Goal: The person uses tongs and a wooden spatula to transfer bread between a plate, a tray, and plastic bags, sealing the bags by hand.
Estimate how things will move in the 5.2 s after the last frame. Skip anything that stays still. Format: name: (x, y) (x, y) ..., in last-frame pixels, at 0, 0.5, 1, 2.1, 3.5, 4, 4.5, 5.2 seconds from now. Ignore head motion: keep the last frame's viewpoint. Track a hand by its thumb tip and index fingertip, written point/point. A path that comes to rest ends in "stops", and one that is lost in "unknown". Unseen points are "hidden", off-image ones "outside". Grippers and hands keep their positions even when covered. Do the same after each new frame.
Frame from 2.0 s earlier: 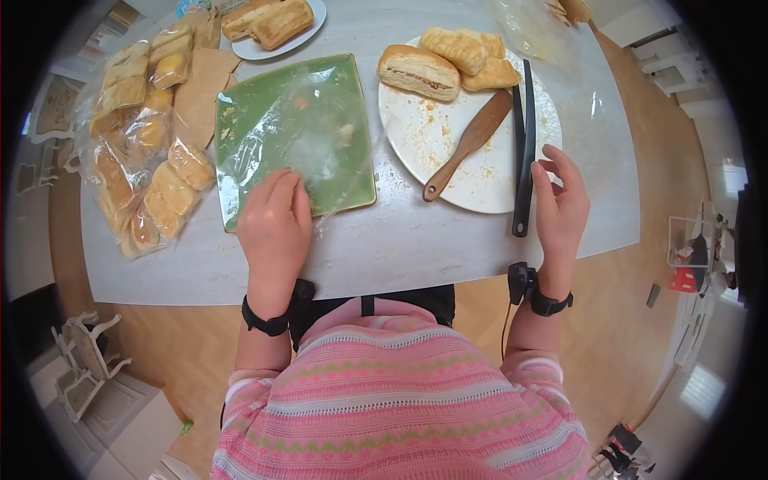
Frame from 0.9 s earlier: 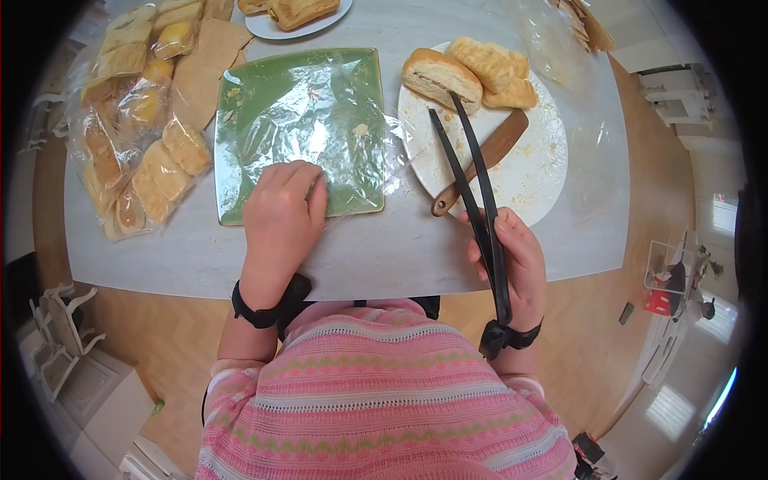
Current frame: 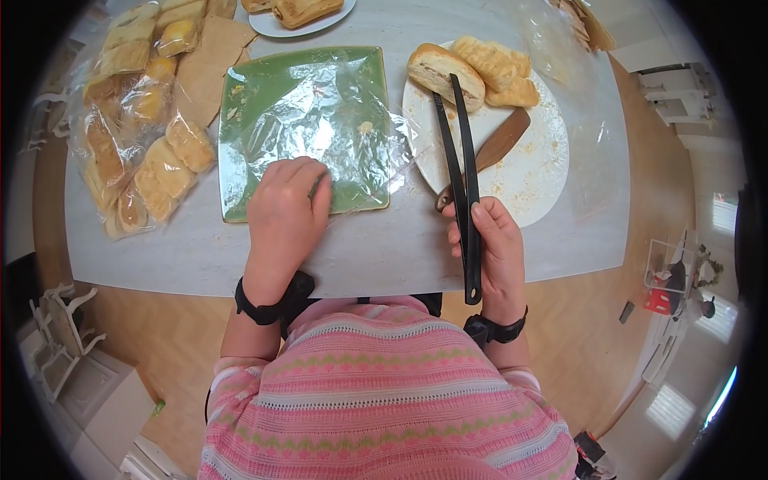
black tongs: (463, 187) (484, 205) (479, 199) (489, 198) (471, 216) (450, 210) (466, 201) (443, 188)
clear plastic bag: (326, 130) (330, 128) (333, 128) hidden (363, 110) (372, 119) (347, 118) (338, 126)
filled bread roll: (446, 76) (455, 93) (452, 87) (461, 92) (428, 106) (372, 108) (348, 103) (335, 98)
right hand: (478, 203)/(473, 211) (498, 221)/(492, 227) (486, 216)/(483, 211) (499, 212)/(488, 191) (474, 256)/(475, 224) (464, 249)/(457, 217) (478, 242)/(473, 207) (455, 225)/(446, 195)

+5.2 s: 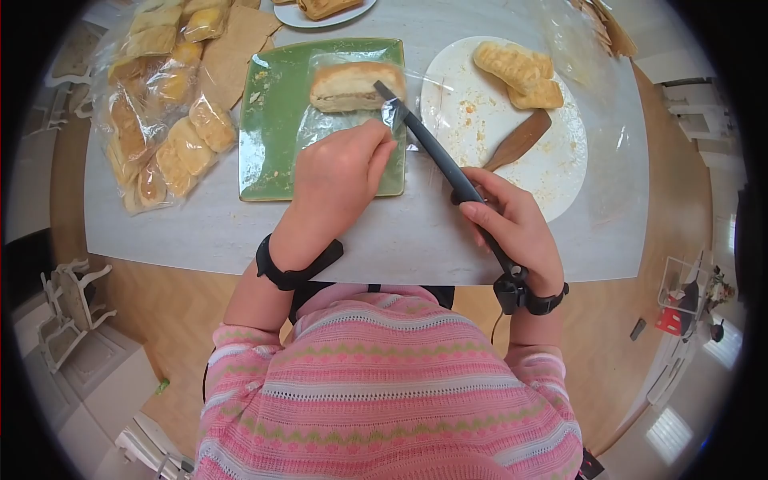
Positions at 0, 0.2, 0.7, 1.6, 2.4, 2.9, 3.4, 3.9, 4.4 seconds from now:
black tongs: (456, 178) (469, 188) (531, 179) (513, 190) (442, 240) (463, 230) (422, 229) (505, 202) (583, 199)
clear plastic bag: (354, 110) (357, 107) (363, 108) (358, 110) (347, 126) (324, 126) (308, 134) (338, 119) (346, 119)
filled bread roll: (356, 88) (348, 93) (338, 94) stops
golden rectangular pastry: (506, 65) (506, 65) (506, 65) (491, 83) (366, 140) (345, 141) (310, 131) (323, 129) (323, 129)
left hand: (394, 146)/(383, 144) (387, 138)/(378, 137) (386, 137)/(381, 132) (389, 141)/(383, 140) (383, 150)/(380, 146) (354, 153)/(351, 150) (360, 164)/(356, 159) (355, 155)/(351, 149) (358, 157)/(353, 149)
right hand: (466, 214)/(459, 185) (490, 228)/(479, 200) (529, 198)/(525, 178) (509, 220)/(511, 192) (460, 268)/(448, 235) (494, 283)/(486, 242) (442, 258)/(429, 228) (520, 251)/(510, 214) (589, 215)/(580, 200)

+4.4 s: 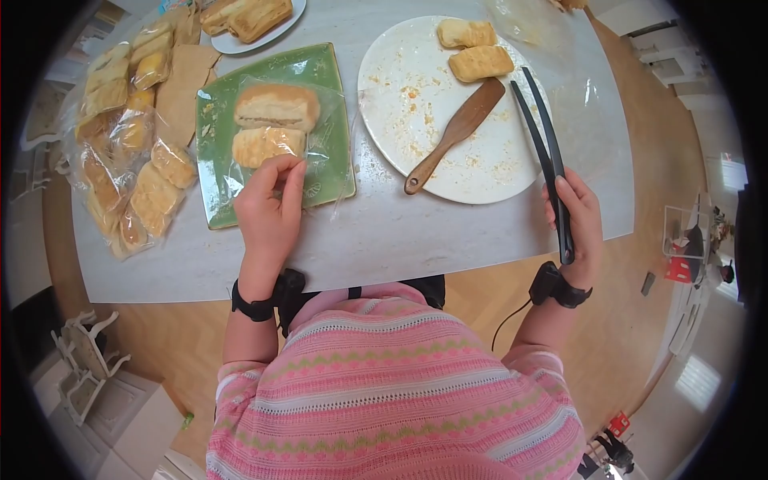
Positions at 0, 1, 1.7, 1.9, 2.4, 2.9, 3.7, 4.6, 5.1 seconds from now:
black tongs: (551, 162) (537, 166) (521, 169) (526, 165) (503, 170) (496, 167) (485, 163) (508, 156) (518, 146)
golden rectangular pastry: (481, 64) (455, 65) (446, 73) (444, 72) (447, 72) (446, 71) (446, 69) stops
right hand: (560, 177)/(549, 163) (547, 199)/(540, 172) (537, 196)/(525, 173) (539, 192)/(528, 169) (521, 196)/(507, 174) unknown

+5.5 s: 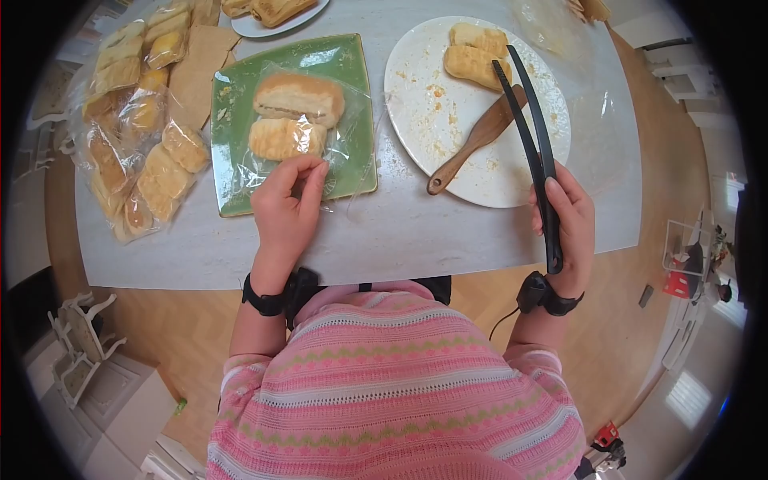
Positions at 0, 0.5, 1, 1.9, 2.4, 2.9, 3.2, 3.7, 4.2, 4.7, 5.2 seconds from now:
black tongs: (540, 156) (546, 160) (552, 165) (547, 171) (544, 175) (551, 171) (556, 170) (557, 167) (549, 177) (538, 192) (520, 175)
wooden spatula: (480, 136) (480, 136) (480, 136) (440, 110) (414, 107) (417, 109) (426, 111) (435, 126) stops
golden rectangular pastry: (476, 67) (479, 68) (479, 68) (479, 68) (484, 69) (492, 65) (502, 70) (503, 67) (490, 73) stops
left hand: (320, 168)/(317, 161) (325, 170)/(315, 156) (462, 198)/(468, 161) (406, 157)/(414, 114) (391, 155)/(400, 112) (395, 157)/(407, 113) (401, 158)/(415, 116) (410, 168)/(425, 130) stops

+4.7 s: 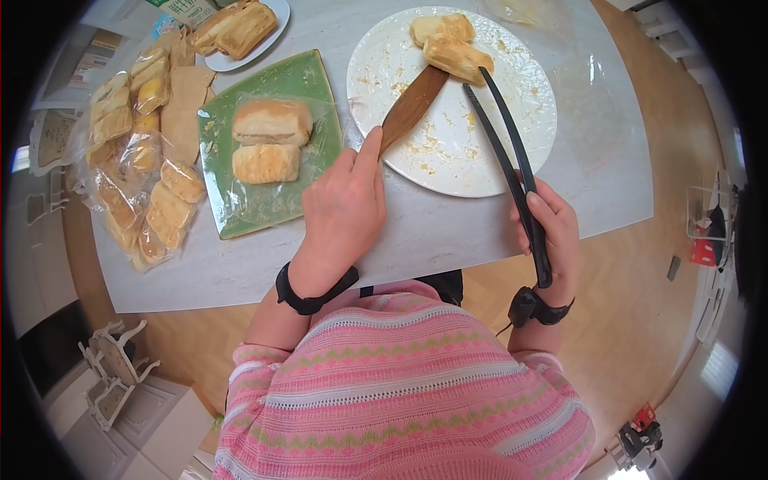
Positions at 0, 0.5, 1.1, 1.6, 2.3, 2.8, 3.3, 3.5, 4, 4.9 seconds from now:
black tongs: (520, 174) (499, 159) (518, 158) (497, 164) (430, 208) (383, 245) (355, 237) (349, 229) (339, 221) (339, 223)
wooden spatula: (397, 124) (400, 124) (424, 119) stops
clear plastic bag: (275, 155) (275, 155) (275, 155) (275, 155) (265, 160) (257, 170) (244, 181) (240, 188) stops
golden rectangular pastry: (458, 60) (461, 58) (491, 52) (454, 56) (367, 110) (323, 160) (310, 153) (304, 146) (291, 147) (294, 171)
left hand: (373, 169)/(379, 131) (374, 172)/(381, 133) (404, 165)/(406, 128) (373, 191)/(367, 159) (282, 178)/(278, 171) (279, 183)/(274, 178) (272, 199)/(266, 195) (271, 199)/(264, 195) (269, 201)/(258, 197) (270, 206)/(257, 199)
right hand: (530, 193)/(516, 174) (502, 174)/(495, 156) (520, 182)/(518, 158) (504, 201)/(503, 170) (456, 264)/(450, 219) (415, 290)/(406, 251) (380, 281)/(375, 243) (377, 277)/(374, 236) (365, 268)/(359, 225) (387, 261)/(363, 223)

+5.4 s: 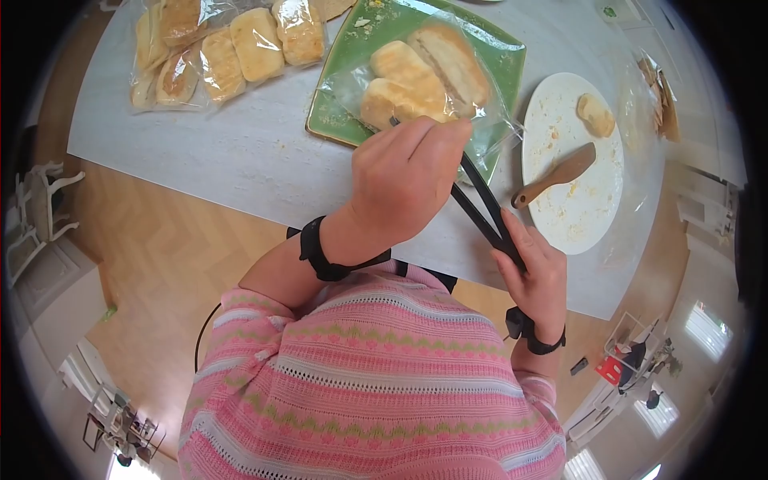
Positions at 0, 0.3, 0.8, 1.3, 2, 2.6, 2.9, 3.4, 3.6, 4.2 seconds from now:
black tongs: (480, 206) (487, 210) (469, 201) (574, 209) (596, 224) (604, 219) stops
clear plastic bag: (420, 96) (425, 96) (426, 97) (457, 103) (496, 115) (477, 97) (483, 103) (458, 91) (458, 90) (476, 113)
filled bread roll: (452, 64) (452, 68) (445, 63) (449, 68) (459, 72) (469, 57) (469, 57) (469, 57) (469, 57) (479, 85)
golden rectangular pastry: (409, 74) (409, 78) (407, 76) (405, 79) (404, 76) (420, 61) (420, 61) (420, 61) (420, 61) (439, 91)
golden rectangular pastry: (400, 108) (391, 113) (377, 102) (395, 101) (416, 94) (408, 77) (417, 82) (406, 79) (402, 79) (430, 124)
left hand: (452, 141)/(463, 128) (450, 148)/(457, 134) (454, 154)/(463, 145) (456, 152)/(463, 143) (449, 158)/(466, 127) (445, 136)/(461, 118) (418, 115)/(431, 93) (405, 126)/(422, 110) (406, 128)/(420, 110) (389, 120)/(394, 95)
right hand: (497, 254)/(506, 210) (510, 268)/(519, 228) (488, 242)/(494, 204) (563, 267)/(583, 239) (588, 240)/(606, 231) (592, 251)/(609, 240) (500, 244)/(514, 218) (413, 175)/(408, 158) (426, 167)/(414, 157) (476, 165)/(459, 181)

